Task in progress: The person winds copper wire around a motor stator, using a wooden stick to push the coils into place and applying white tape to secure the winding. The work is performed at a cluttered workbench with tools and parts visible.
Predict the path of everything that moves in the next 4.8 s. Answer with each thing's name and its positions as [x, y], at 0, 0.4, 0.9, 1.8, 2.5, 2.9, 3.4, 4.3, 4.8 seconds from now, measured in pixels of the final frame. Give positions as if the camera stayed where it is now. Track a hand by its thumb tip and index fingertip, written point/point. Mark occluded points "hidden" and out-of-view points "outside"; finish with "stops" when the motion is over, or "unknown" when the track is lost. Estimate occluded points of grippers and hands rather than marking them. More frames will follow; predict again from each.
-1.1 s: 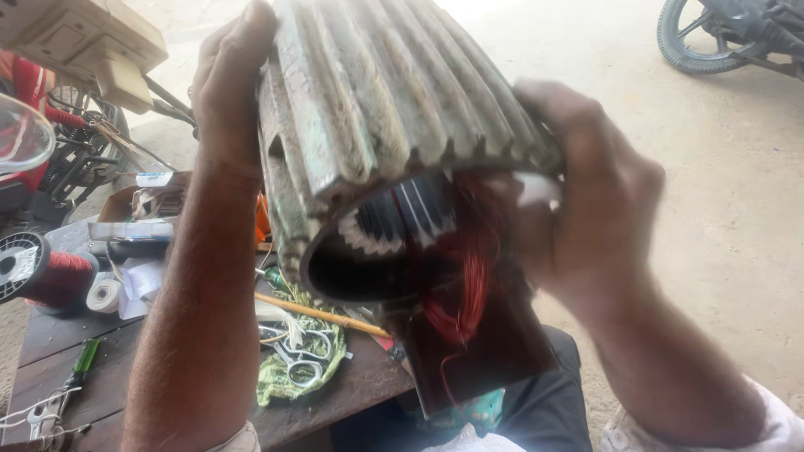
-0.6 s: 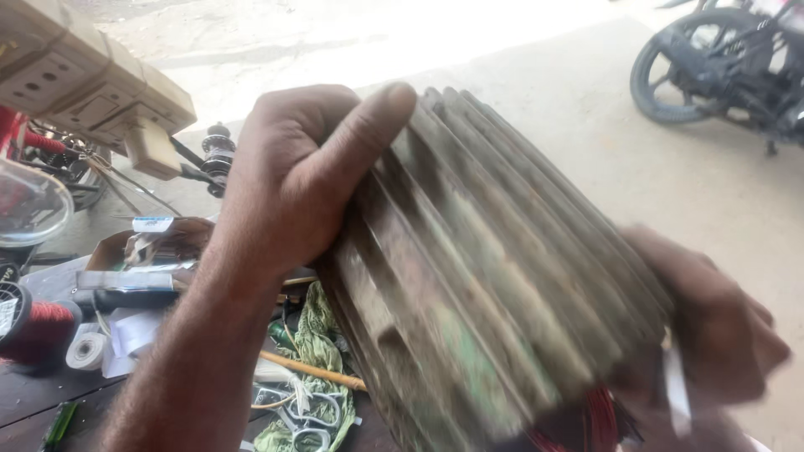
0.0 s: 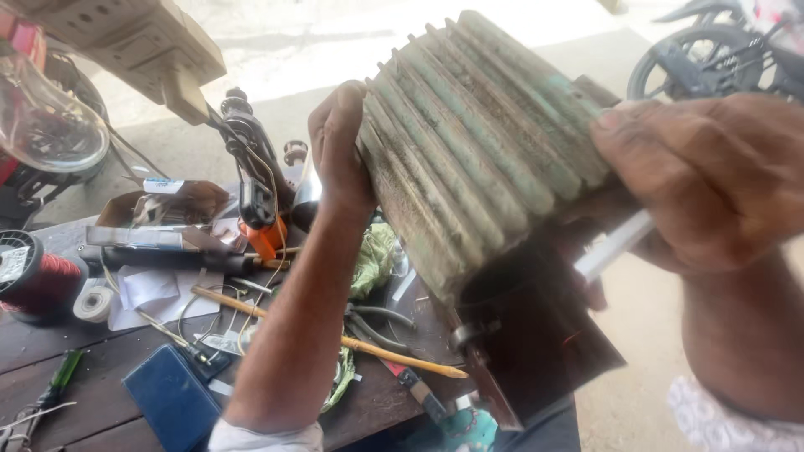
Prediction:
ribbed motor stator with copper coils: [484, 169] [474, 154] [449, 155] [457, 165] stops
white insulation strip: [613, 246] [603, 257] [595, 266] [608, 267] [606, 259] [600, 253] [596, 232] [575, 363] [566, 384]
brown metal swivel stand: [528, 333] [542, 309] [551, 311] [587, 311] stops
left hand: [366, 119]/[381, 124] [332, 115]/[352, 145] [348, 149]/[331, 123] [337, 119]/[341, 109] [351, 146]/[351, 132] [358, 143]/[356, 131] [346, 143]/[340, 129] [567, 402]/[567, 348] [549, 398]/[556, 392]
right hand: [562, 211]/[610, 131] [611, 179]/[633, 138] [574, 236]/[581, 217] [584, 217]/[567, 208] [581, 209]/[568, 194] [576, 233]/[571, 203] [590, 223]/[561, 212] [568, 369]/[583, 312] [572, 413]/[572, 392]

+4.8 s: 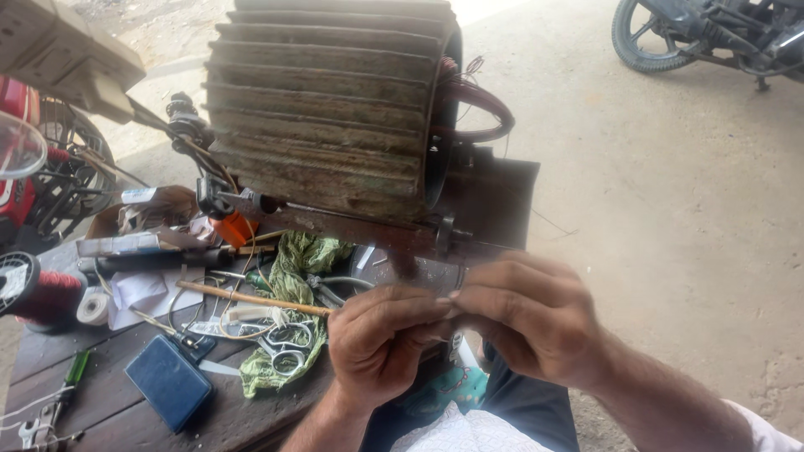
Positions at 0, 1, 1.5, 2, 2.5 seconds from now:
white insulation strip: [452, 299] [438, 296] [432, 298] [432, 291] [438, 136]
left hand: [441, 316]/[441, 307] [430, 309]/[432, 300] [423, 310]/[424, 305] [419, 302]/[424, 300] [200, 159]/[178, 129]
right hand: [457, 324]/[458, 306] [436, 316]/[445, 300] [436, 320]/[436, 301] [436, 311]/[431, 296] [465, 140]/[462, 143]

